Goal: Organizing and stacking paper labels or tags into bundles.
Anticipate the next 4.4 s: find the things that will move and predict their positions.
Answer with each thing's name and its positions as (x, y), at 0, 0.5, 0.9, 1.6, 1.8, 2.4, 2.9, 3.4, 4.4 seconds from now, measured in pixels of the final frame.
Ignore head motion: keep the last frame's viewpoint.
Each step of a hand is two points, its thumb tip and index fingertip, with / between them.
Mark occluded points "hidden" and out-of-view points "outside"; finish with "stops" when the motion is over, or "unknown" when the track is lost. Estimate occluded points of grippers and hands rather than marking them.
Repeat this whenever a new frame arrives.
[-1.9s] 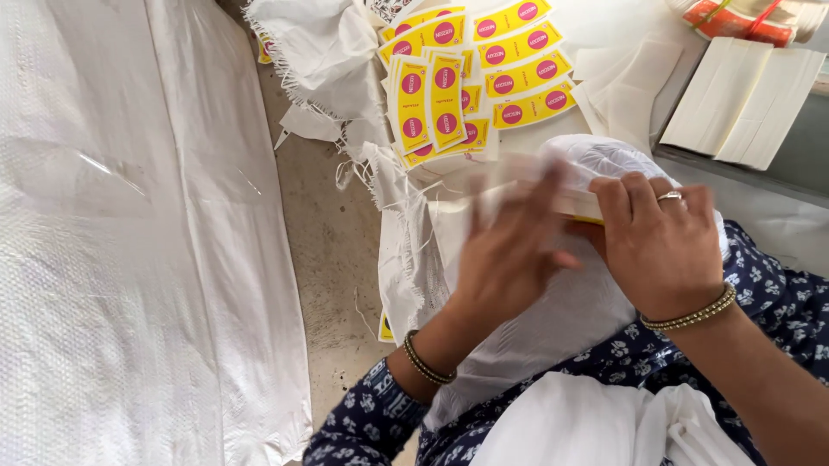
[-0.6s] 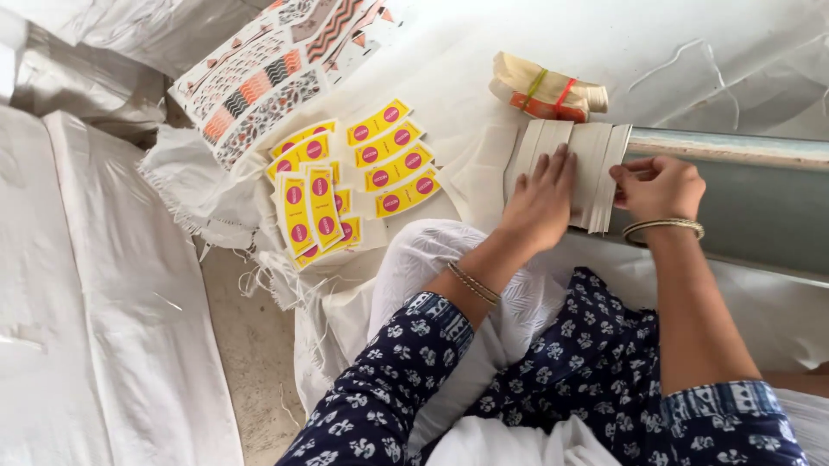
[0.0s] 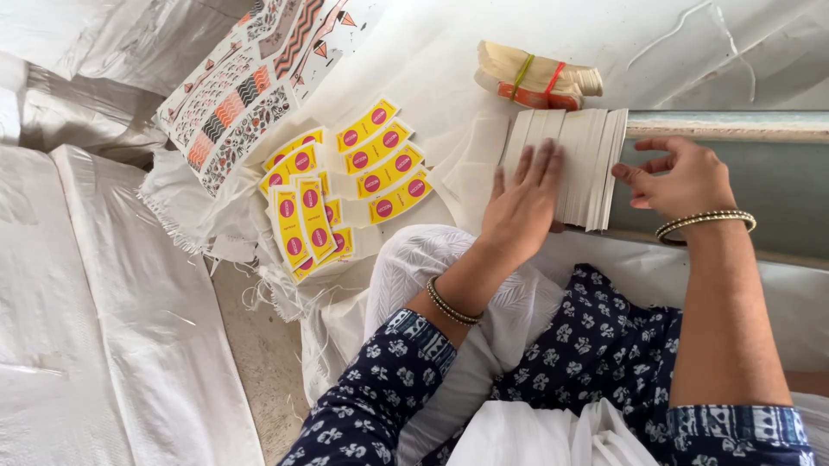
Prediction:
thin bunch of yellow and pink labels: (302, 223) (302, 223) (302, 223) (302, 223) (302, 223) (302, 223) (302, 223) (302, 223) (295, 241)
left hand: (559, 232)/(562, 148) (586, 227)/(610, 148) (595, 235)/(629, 143) (584, 198)/(571, 116) (534, 235)/(565, 149) (537, 229)/(549, 138) (554, 222)/(551, 145) (565, 225)/(606, 150) (283, 245)/(258, 249)
right hand: (616, 171)/(642, 151) (627, 157)/(636, 139) (647, 150)/(651, 133) (622, 163)/(640, 132) (612, 161)/(635, 131) (604, 167)/(623, 135) (608, 191)/(625, 135) (610, 189)/(621, 133) (319, 237)/(332, 215)

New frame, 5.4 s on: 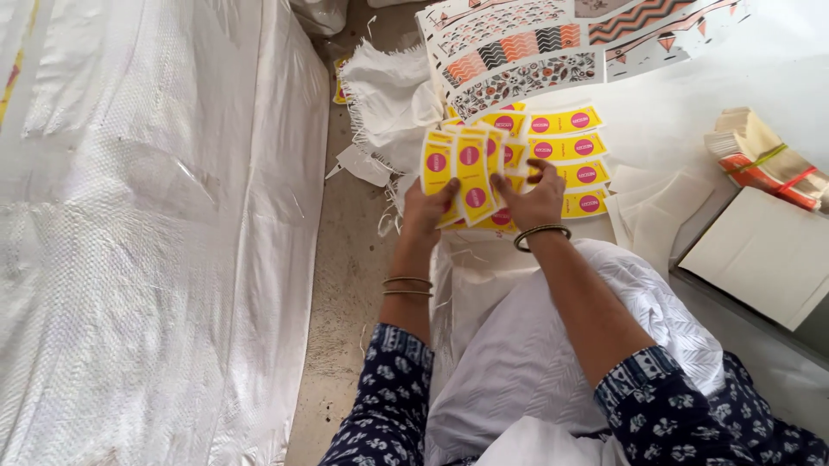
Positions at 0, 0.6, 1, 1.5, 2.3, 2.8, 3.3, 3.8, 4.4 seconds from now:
thin bunch of yellow and pink labels: (459, 175) (810, 353) outside outside (637, 331) (652, 320) (669, 318) outside outside
left hand: (457, 179)/(450, 172) (780, 384)/(780, 342) (814, 407)/(811, 381) (766, 349)/(756, 345) (616, 322)/(634, 295) (604, 321)/(600, 267) (624, 278)/(645, 273) outside outside
right hand: (493, 184)/(533, 163) (764, 363)/(796, 366) (828, 417)/outside outside (660, 344)/(664, 323) (675, 345)/(680, 326) (701, 369)/(707, 345) outside outside

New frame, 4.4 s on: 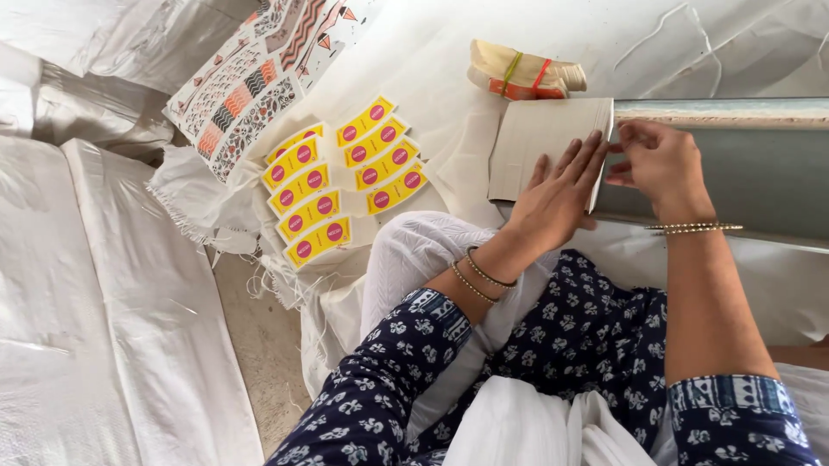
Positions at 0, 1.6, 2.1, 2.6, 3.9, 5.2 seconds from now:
thick stack of yellow labels with white backs: hidden (278, 149) (278, 149) (278, 149) hidden (455, 322)
left hand: (593, 218)/(606, 138) (352, 261)/(322, 214) (351, 251)/(331, 217) (360, 233)/(339, 192) (323, 132)/(320, 125) (443, 323)/(442, 287)
right hand: (621, 126)/(615, 128) (514, 166)/(517, 140) (427, 253)/(423, 229) (381, 189)/(384, 174) (311, 195)/(308, 148) (490, 342)/(476, 268)

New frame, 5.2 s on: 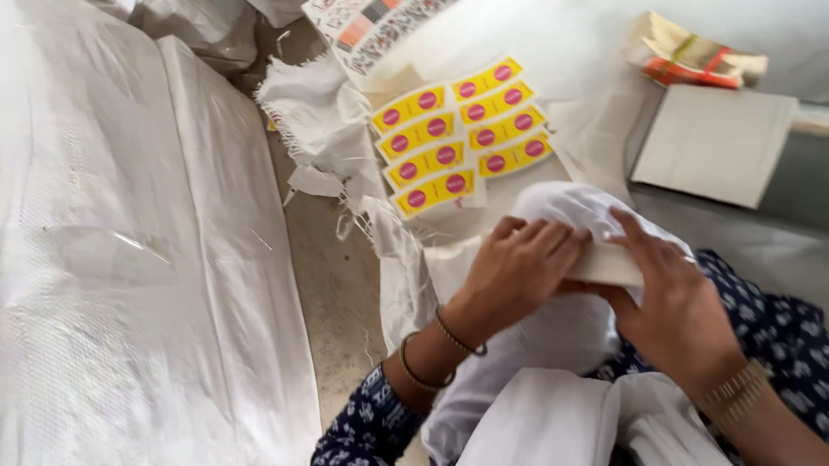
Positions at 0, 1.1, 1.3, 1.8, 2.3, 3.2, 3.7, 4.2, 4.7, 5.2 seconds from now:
thick stack of yellow labels with white backs: (598, 261) (547, 266) (557, 260) outside (823, 159) (827, 152) (827, 152) hidden hidden hidden
left hand: (567, 265)/(581, 227) (498, 268)/(485, 209) (538, 273)/(533, 222) (774, 148)/(783, 79) (818, 200)/(809, 118) (759, 211)/(813, 127) (747, 199)/outside (750, 213)/outside (795, 223)/outside (802, 189)/(809, 116)
right hand: (598, 299)/(611, 219) (544, 286)/(568, 231) (563, 287)/(579, 234) outside (818, 141)/outside outside outside outside outside (814, 164)/outside

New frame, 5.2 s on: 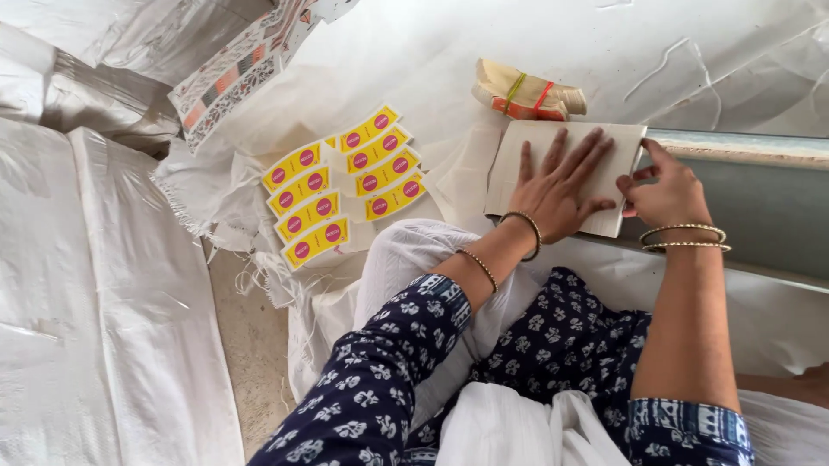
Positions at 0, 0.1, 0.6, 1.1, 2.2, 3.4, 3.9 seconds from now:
left hand: (612, 206)/(602, 141) (611, 206)/(602, 136) (591, 238)/(620, 175) (603, 225)/(631, 165) (348, 259)/(323, 217) (329, 268)/(329, 246) (290, 184)/(288, 194)
right hand: (617, 182)/(636, 142) (620, 182)/(635, 139) (622, 185)/(644, 146) (619, 184)/(627, 142) (596, 151)/(599, 133) (319, 238)/(339, 225) (315, 226)/(333, 208)

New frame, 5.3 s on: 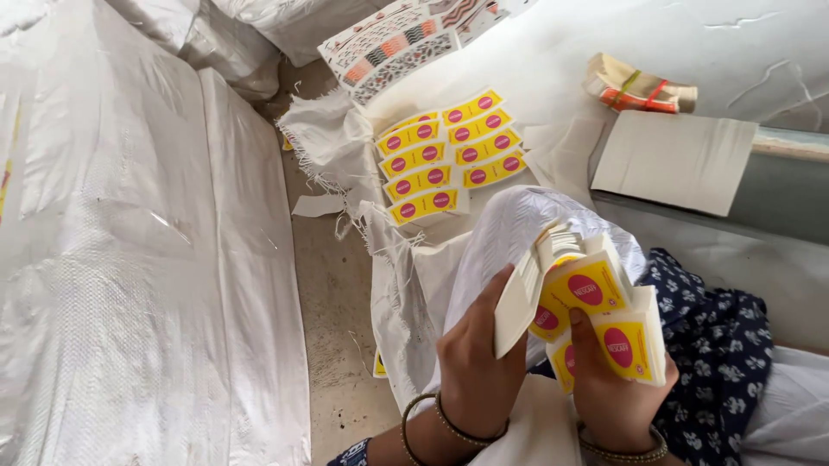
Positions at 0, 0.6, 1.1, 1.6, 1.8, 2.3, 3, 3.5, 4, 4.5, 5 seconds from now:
bunch of yellow and pink labels: (602, 317) (626, 314) (611, 312) (597, 306) (628, 319) (643, 349) (700, 321) (657, 308) (720, 300) (667, 312) (688, 310)
bunch of yellow and pink labels: (534, 291) (539, 275) (514, 284) (530, 283) (519, 292) (502, 311) (406, 185) (430, 172) stops
left hand: (521, 313)/(505, 268) (533, 301)/(521, 274) (515, 294)/(514, 277) (531, 308)/(516, 286) (513, 305)/(502, 276) (502, 324)/(509, 304) (398, 186)/(400, 181) (594, 284)/(605, 236) (707, 295)/(696, 252) (661, 287)/(663, 277) (659, 287)/(651, 255)
right hand: (574, 315)/(596, 301) (614, 315)/(631, 309) (616, 323)/(605, 296) (576, 315)/(594, 302) (601, 321)/(617, 302) (629, 357)/(637, 315) (712, 325)/(723, 292) (658, 310)/(664, 282) (689, 310)/(684, 292) (700, 309)/(682, 297) (690, 308)/(689, 301)

